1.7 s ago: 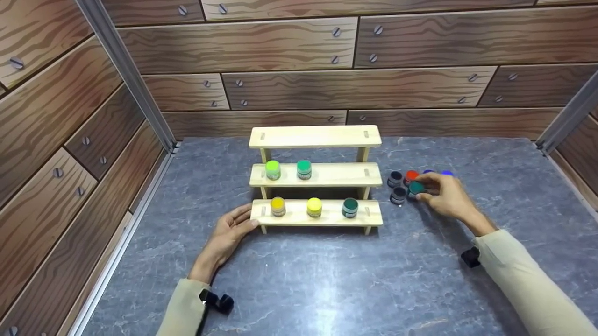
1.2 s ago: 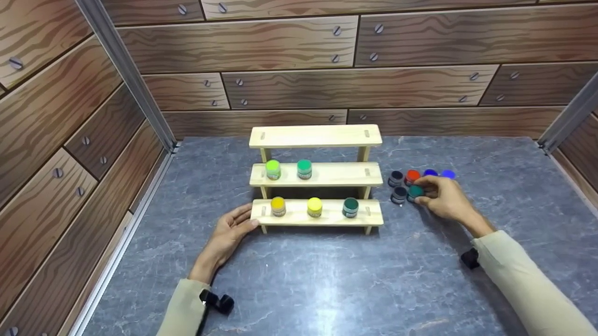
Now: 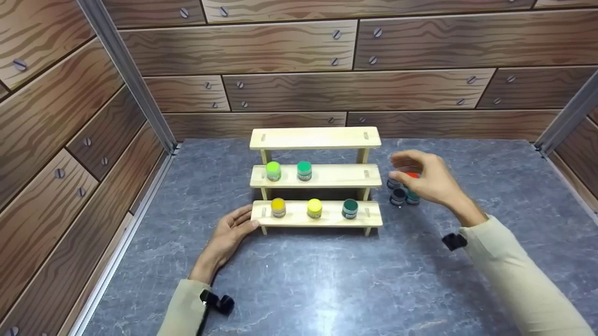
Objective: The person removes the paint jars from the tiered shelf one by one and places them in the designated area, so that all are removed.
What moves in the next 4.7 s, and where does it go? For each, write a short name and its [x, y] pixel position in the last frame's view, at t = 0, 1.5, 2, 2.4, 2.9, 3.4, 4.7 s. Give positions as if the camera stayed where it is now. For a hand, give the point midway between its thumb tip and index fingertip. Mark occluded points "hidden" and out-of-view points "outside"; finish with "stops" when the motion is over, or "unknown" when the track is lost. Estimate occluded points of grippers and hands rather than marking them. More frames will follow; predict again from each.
emerald green paint jar: [304, 170] [305, 170] [320, 165] [350, 162] [383, 165] [410, 171] [432, 194]
right hand: [396, 172] [311, 175] [328, 169] [357, 167] [390, 170] [417, 175] [438, 197]

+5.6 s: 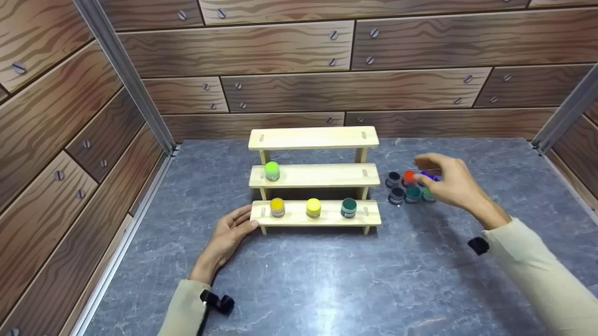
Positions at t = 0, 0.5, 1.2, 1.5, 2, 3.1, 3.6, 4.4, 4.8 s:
lime green paint jar: [272, 171] [272, 171] [272, 171] [272, 171] [272, 171] [304, 167] [346, 166] [396, 164] [421, 167]
right hand: [418, 174] [366, 168] [305, 169] [291, 168] [277, 173] [309, 173] [349, 170] [399, 168] [424, 171]

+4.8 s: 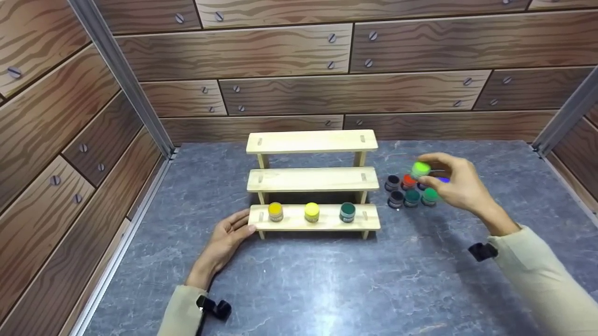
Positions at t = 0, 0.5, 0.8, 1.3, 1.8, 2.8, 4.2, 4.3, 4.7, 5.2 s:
lime green paint jar: [420, 171] [444, 178] [448, 182] [449, 191] [447, 196] stops
right hand: [424, 175] [446, 182] [450, 185] [452, 194] [451, 199] [445, 191] [372, 211] [368, 211] [360, 213] [354, 215]

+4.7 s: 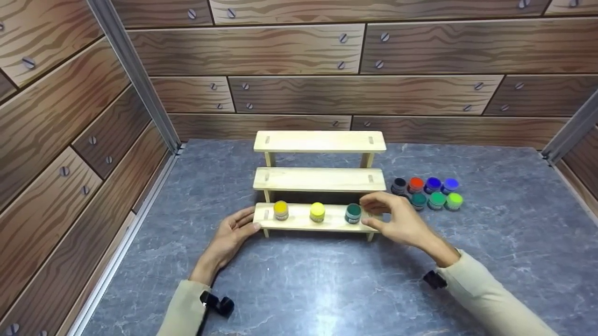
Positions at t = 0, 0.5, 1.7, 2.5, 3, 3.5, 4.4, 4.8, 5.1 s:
dark green paint jar: [353, 213] [353, 214] [389, 210] [408, 210] [414, 215] stops
right hand: [366, 215] [360, 217] [394, 214] [415, 214] [421, 219] [420, 218] [391, 205] [362, 206] [346, 208]

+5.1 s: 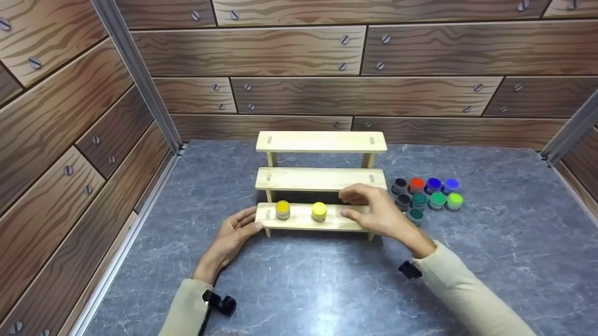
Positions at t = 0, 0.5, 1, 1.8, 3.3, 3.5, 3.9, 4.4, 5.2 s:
yellow paint jar: [319, 212] [319, 212] [318, 212] [362, 207] [437, 207] [436, 213] stops
right hand: [347, 208] [329, 215] [325, 216] [369, 210] [443, 210] [442, 216] [442, 218] [436, 218] [438, 214]

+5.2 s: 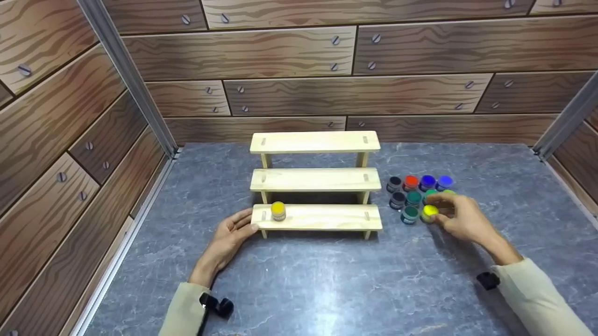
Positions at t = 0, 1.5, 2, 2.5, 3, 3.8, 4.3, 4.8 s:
orange-yellow paint jar: [278, 211] [278, 210] [284, 209] [314, 202] [349, 196] [387, 193] [416, 192] [441, 192]
right hand: [433, 211] [285, 212] [290, 213] [319, 205] [354, 199] [391, 196] [420, 194] [444, 194]

